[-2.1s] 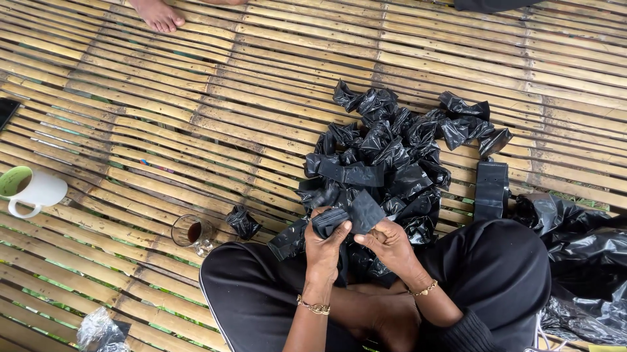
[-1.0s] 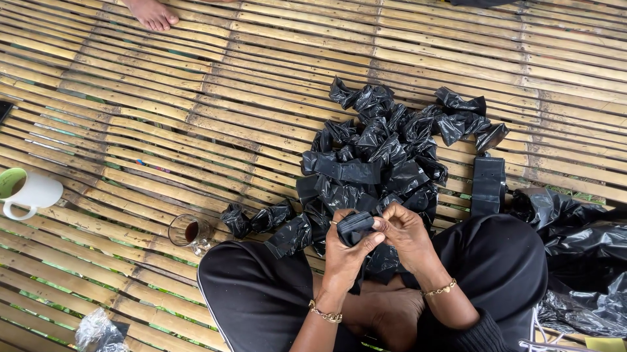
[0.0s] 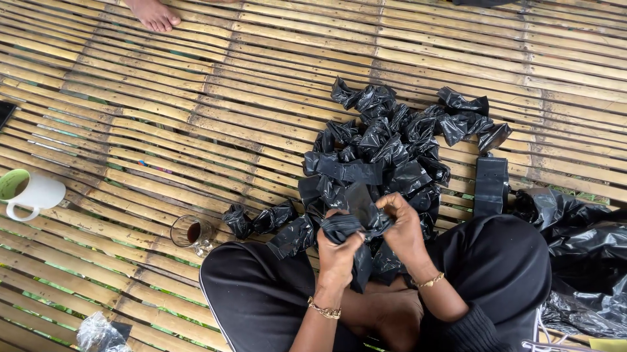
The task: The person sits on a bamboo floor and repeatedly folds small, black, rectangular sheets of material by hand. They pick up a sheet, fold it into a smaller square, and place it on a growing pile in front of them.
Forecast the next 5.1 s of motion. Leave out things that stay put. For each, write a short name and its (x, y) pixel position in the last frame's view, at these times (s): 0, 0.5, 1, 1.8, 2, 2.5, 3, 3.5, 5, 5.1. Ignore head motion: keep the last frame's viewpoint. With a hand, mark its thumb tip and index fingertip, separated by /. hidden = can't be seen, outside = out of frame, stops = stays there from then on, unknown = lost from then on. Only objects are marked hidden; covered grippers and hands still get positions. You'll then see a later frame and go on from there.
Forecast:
stack of flat black plastic bags: (342, 230) (306, 239) (308, 221) (348, 227) (350, 227) (341, 226) (343, 227) (345, 225) (307, 223) (295, 220)
small black plastic bag: (365, 208) (277, 217) (292, 198) (275, 187) stops
small black plastic bag: (350, 171) (350, 171) (375, 172) (377, 214) (377, 216) (369, 216) (365, 224) (364, 217) (330, 234) (323, 224)
left hand: (365, 235)/(353, 224) (302, 216)/(298, 214) (321, 211)/(312, 207) (368, 224)/(353, 216) (376, 228)/(360, 217) (367, 225)/(348, 213) (365, 229)/(358, 223) (365, 226)/(353, 214) (311, 224)/(302, 212) (301, 220)/(290, 210)
right hand: (365, 214)/(375, 204) (374, 201)/(368, 179) (395, 181)/(397, 182) (375, 214)/(383, 223) (371, 217)/(392, 224) (375, 216)/(381, 223) (367, 227)/(374, 238) (371, 220)/(375, 226) (335, 252)/(331, 237) (342, 229)/(339, 214)

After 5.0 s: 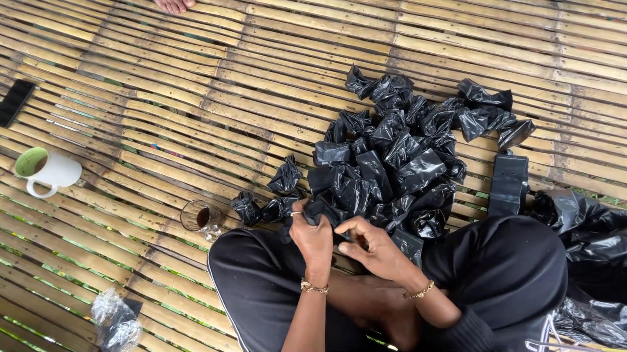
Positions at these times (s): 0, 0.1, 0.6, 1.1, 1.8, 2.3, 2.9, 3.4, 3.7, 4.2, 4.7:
stack of flat black plastic bags: (315, 214) (303, 211) (325, 212) (354, 227) (360, 222) (347, 220) (333, 214) (371, 230) (355, 238) (357, 229) (354, 208)
small black plastic bag: (338, 227) (331, 216) (298, 226) (298, 226) (298, 226) (298, 226) (298, 226) (298, 226) hidden hidden hidden
small black plastic bag: (373, 174) (373, 174) (377, 176) (376, 225) (380, 214) (379, 215) (358, 225) (407, 205) (420, 167) hidden hidden
left hand: (319, 216)/(310, 203) (310, 212)/(299, 201) (346, 208)/(336, 192) (364, 230)/(366, 216) (383, 229)/(372, 218) (368, 221)/(362, 222) (342, 216)/(336, 209) (393, 226)/(380, 217) (306, 207)/(346, 209) (331, 197)/(366, 204) (348, 214)/(343, 212)
right hand: (342, 245)/(339, 230) (351, 223)/(349, 207) (391, 187)/(390, 183) (390, 220)/(379, 204) (381, 221)/(387, 226) (390, 215)/(396, 218) (368, 245)/(370, 234) (413, 198)/(414, 185) (455, 162)/(468, 134) (371, 226)/(365, 209) (361, 208)/(366, 207)

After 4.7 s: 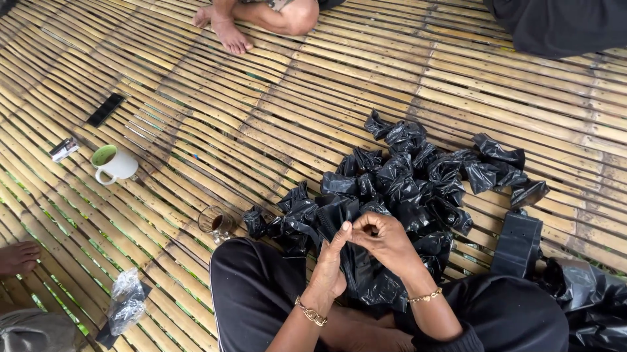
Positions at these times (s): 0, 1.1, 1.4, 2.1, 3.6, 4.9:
stack of flat black plastic bags: (343, 235) (332, 227) (335, 225) (338, 228) (330, 226) (322, 216)
small black plastic bag: hidden (373, 221) (360, 238) (374, 221) (357, 223) (347, 239)
left hand: (338, 241)/(338, 240) (359, 231)/(353, 216) (351, 234)/(346, 226) (363, 237)/(359, 221) (358, 232)/(350, 226) (326, 230)/(326, 220)
right hand: (342, 233)/(348, 234) (373, 232)/(371, 229) (358, 258)/(361, 241) (377, 232)/(374, 241) (367, 231)/(368, 240) (344, 255)/(375, 253)

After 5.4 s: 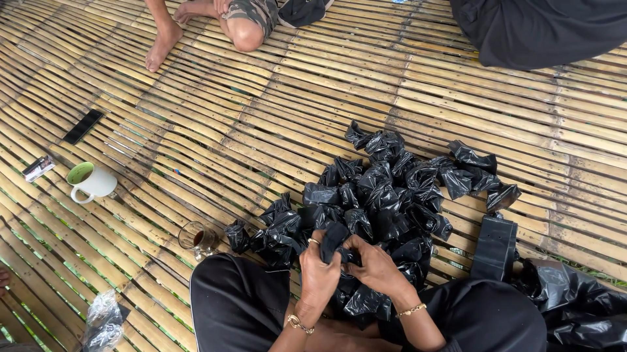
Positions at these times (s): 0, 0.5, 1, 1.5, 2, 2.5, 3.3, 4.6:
stack of flat black plastic bags: (332, 241) (338, 245) (329, 252) (333, 243) (314, 246) (316, 236) (313, 231) (324, 238)
small black plastic bag: (350, 256) (364, 252) hidden hidden hidden hidden hidden hidden
left hand: (334, 252)/(333, 238) (353, 253)/(353, 238) (316, 229)/(328, 228) (344, 237)/(323, 241) (307, 225)/(319, 221) (335, 235)/(331, 219) (330, 235)/(317, 221) (340, 244)/(333, 229)
right hand: (348, 266)/(345, 256) (366, 253)/(366, 240) (340, 254)/(341, 247) (339, 255)/(343, 261) (356, 239)/(357, 241) (357, 245)/(360, 243) (362, 240)/(365, 247) (355, 245)/(359, 230)

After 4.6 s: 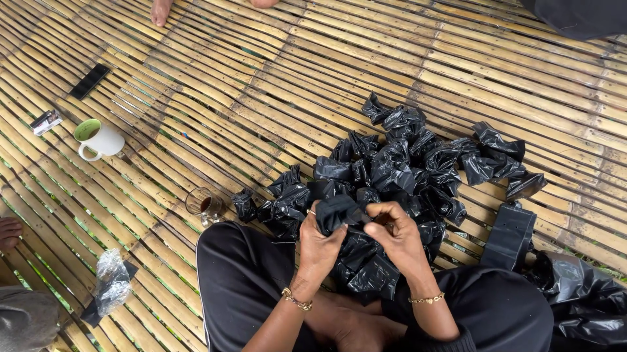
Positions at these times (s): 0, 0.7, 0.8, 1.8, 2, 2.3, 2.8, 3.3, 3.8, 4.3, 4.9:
stack of flat black plastic bags: (332, 215) (340, 209) (334, 206) (338, 231) (337, 230) (340, 231) (326, 220) (333, 217) (339, 225) (337, 214) (335, 213)
small black plastic bag: (357, 216) (359, 224) (353, 220) (410, 179) (430, 163) stops
small black plastic bag: hidden hidden hidden hidden hidden hidden (378, 218) (365, 214) (359, 228) (367, 209) (364, 212)
left hand: (348, 222)/(343, 206) (343, 224)/(340, 209) (334, 221)/(332, 206) (337, 205)/(335, 215) (331, 203)/(344, 218) (336, 211)/(340, 207) (316, 201)/(331, 206) (353, 222)/(349, 215) (345, 229)/(346, 208) (359, 221)/(344, 202) (359, 222)/(346, 204)
right hand: (364, 224)/(370, 209) (367, 218)/(368, 226) (349, 234)/(355, 226) (404, 209)/(454, 174) (358, 225)/(353, 227) (347, 231)/(351, 245) (387, 210)/(376, 205) (364, 227)/(372, 227) (368, 226)/(372, 239) (357, 225)/(371, 233) (362, 221)/(369, 227)

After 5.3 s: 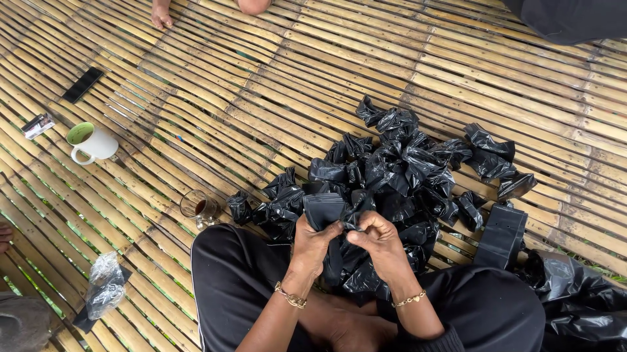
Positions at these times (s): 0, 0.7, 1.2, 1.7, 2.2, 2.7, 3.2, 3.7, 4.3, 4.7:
stack of flat black plastic bags: (325, 215) (324, 216) (320, 206) (391, 261) (323, 229) (331, 223) (332, 220) (311, 219) (331, 219) (331, 225)
small black plastic bag: (354, 217) (350, 225) (345, 221) (380, 228) (397, 175) stops
small black plastic bag: hidden hidden hidden hidden hidden hidden hidden (381, 200) (349, 226) (347, 231)
left hand: (343, 221)/(337, 207) (345, 228)/(341, 222) (323, 217)/(316, 204) (389, 266)/(395, 258) (318, 203)/(325, 209) (338, 214)/(330, 208) (344, 215)/(342, 205) (322, 209)/(322, 218) (332, 232)/(334, 219) (335, 235)/(332, 219)
right hand: (348, 232)/(361, 232) (361, 222)/(355, 218) (355, 235)/(351, 217) (391, 217)/(377, 205) (396, 204)/(418, 179) (338, 238)/(336, 242) (335, 235)/(354, 238) (384, 215)/(382, 215) (355, 225)/(349, 219) (356, 231)/(360, 238)

